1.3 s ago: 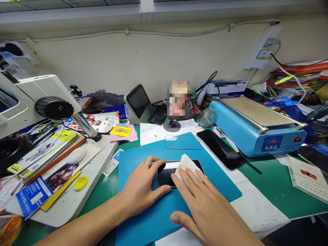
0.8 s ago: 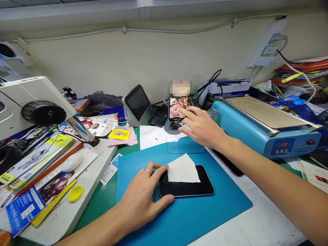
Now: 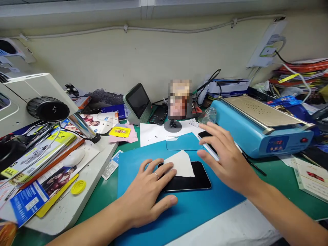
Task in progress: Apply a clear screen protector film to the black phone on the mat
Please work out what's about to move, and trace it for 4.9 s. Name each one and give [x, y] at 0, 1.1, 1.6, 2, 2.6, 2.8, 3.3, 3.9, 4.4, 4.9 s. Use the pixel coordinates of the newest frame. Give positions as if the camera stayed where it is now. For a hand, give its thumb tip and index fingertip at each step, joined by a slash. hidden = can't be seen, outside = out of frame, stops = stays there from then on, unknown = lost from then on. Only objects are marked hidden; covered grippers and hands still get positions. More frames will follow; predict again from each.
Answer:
white cleaning wipe: [179, 165] [160, 169] [159, 168] [158, 167] [159, 169] [159, 168] [160, 169] [161, 169] [161, 170] [163, 171]
yellow squeeze bottle: hidden [306, 188] [212, 179] [193, 172] [192, 172] [192, 172] [193, 172] [206, 173] [262, 169] [269, 173]
left hand: [177, 197]/[180, 171] [158, 172]/[158, 173] [154, 166]/[155, 170] [153, 165]/[156, 168] [154, 166]/[156, 171] [154, 167]/[156, 171] [155, 167]/[157, 171] [155, 167]/[157, 170] stops
right hand: [199, 152]/[199, 147] [299, 182]/[314, 184] [212, 181]/[200, 164] [194, 174]/[180, 163] [194, 174]/[179, 163] [194, 173]/[178, 163] [198, 173]/[181, 163] [206, 176]/[193, 162] [259, 168]/[262, 159] unknown

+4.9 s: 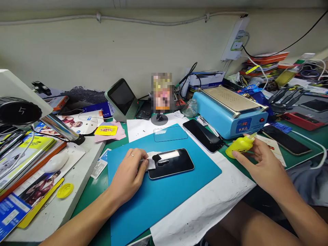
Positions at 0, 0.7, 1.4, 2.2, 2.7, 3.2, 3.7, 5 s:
white cleaning wipe: [151, 161] [151, 161] [150, 159] [146, 161] [147, 162] [149, 158] [156, 161] [168, 152]
yellow squeeze bottle: [234, 147] [242, 151] hidden hidden hidden hidden hidden hidden
left hand: [145, 159]/[147, 162] [145, 159]/[147, 161] [145, 158]/[147, 162] [141, 156]/[143, 159] [140, 156]/[144, 160] [140, 155]/[142, 152] [143, 163]/[147, 155] [141, 155]/[145, 147]

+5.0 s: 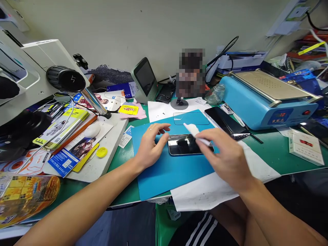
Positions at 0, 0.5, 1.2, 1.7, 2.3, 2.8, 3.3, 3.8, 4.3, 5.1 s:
white cleaning wipe: [196, 133] [185, 148] [187, 150] [181, 149] [174, 141] [181, 152] [191, 143] [197, 140] [202, 146] [179, 141]
left hand: [167, 133]/[171, 127] [167, 136]/[173, 131] [165, 135]/[172, 131] [162, 134]/[169, 131] [162, 135]/[168, 131] [163, 134]/[169, 131] [165, 134]/[171, 132] [166, 136]/[171, 135] [167, 136]/[172, 134] [164, 131]/[168, 131]
right hand: [198, 141]/[193, 137] [181, 167]/[180, 146] [178, 172]/[176, 146] [172, 169]/[171, 145] [166, 165]/[168, 141] [172, 178]/[173, 151] [181, 169]/[181, 140] [187, 164]/[188, 138] [191, 178]/[192, 145] [169, 167]/[171, 140]

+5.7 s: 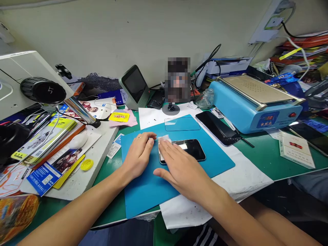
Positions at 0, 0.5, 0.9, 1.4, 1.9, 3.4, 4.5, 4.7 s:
white cleaning wipe: [165, 145] [175, 142] [190, 141] [202, 153] [205, 157] [185, 144] [179, 148] [173, 148]
left hand: [153, 139]/[157, 138] [154, 138]/[159, 138] [153, 139]/[158, 138] [155, 140]/[160, 139] [156, 139]/[161, 139] [175, 167]/[170, 145] [170, 162]/[169, 143] [168, 161]/[169, 141]
right hand: [153, 170]/[159, 143] [161, 169]/[168, 141] [179, 163]/[181, 139] [194, 178]/[194, 147] [198, 182]/[199, 150] [175, 172]/[178, 144] [184, 162]/[174, 156] [178, 163]/[166, 156]

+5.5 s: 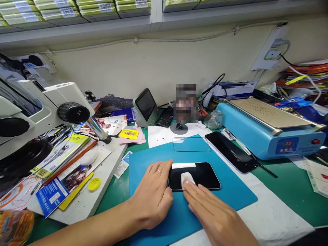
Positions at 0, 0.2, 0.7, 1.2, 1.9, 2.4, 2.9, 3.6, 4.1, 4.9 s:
white cleaning wipe: [188, 180] [205, 180] [213, 178] [192, 170] [204, 169] [175, 167] [203, 178] [187, 162] [210, 178] [204, 180]
left hand: [168, 187]/[175, 163] [169, 190]/[175, 162] [181, 195]/[169, 163] [182, 195]/[168, 163] [180, 192]/[171, 163] [179, 192]/[173, 164] [184, 197]/[170, 162] [182, 197]/[171, 163] [184, 198]/[171, 163] [173, 193]/[172, 161]
right hand: [199, 204]/[179, 191] [214, 201]/[198, 189] [221, 199]/[208, 181] [197, 181]/[185, 168] [213, 182]/[201, 168] [182, 184]/[168, 170] [215, 195]/[198, 179] [196, 175]/[180, 161] [221, 198]/[207, 175] [177, 192]/[158, 180]

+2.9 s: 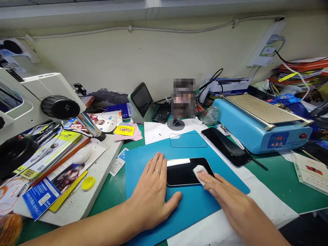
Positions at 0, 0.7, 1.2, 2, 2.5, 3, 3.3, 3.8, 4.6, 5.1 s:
white cleaning wipe: [200, 173] [184, 158] [207, 173] [201, 175] [197, 176] [173, 167] [179, 184] [195, 174] [200, 165] [201, 168]
left hand: [181, 192]/[168, 158] [180, 192]/[168, 159] [181, 193]/[168, 159] [170, 188]/[169, 157] [183, 198]/[169, 158] [184, 198]/[169, 156] [190, 208]/[171, 157] [189, 205]/[172, 158] unknown
right hand: [211, 189]/[195, 174] [193, 170]/[177, 157] [217, 191]/[204, 170] [175, 188]/[156, 177] [210, 193]/[194, 178] [182, 182]/[168, 170] [186, 177]/[174, 179] [200, 181]/[200, 154] [186, 191]/[188, 162] [187, 196]/[190, 164]

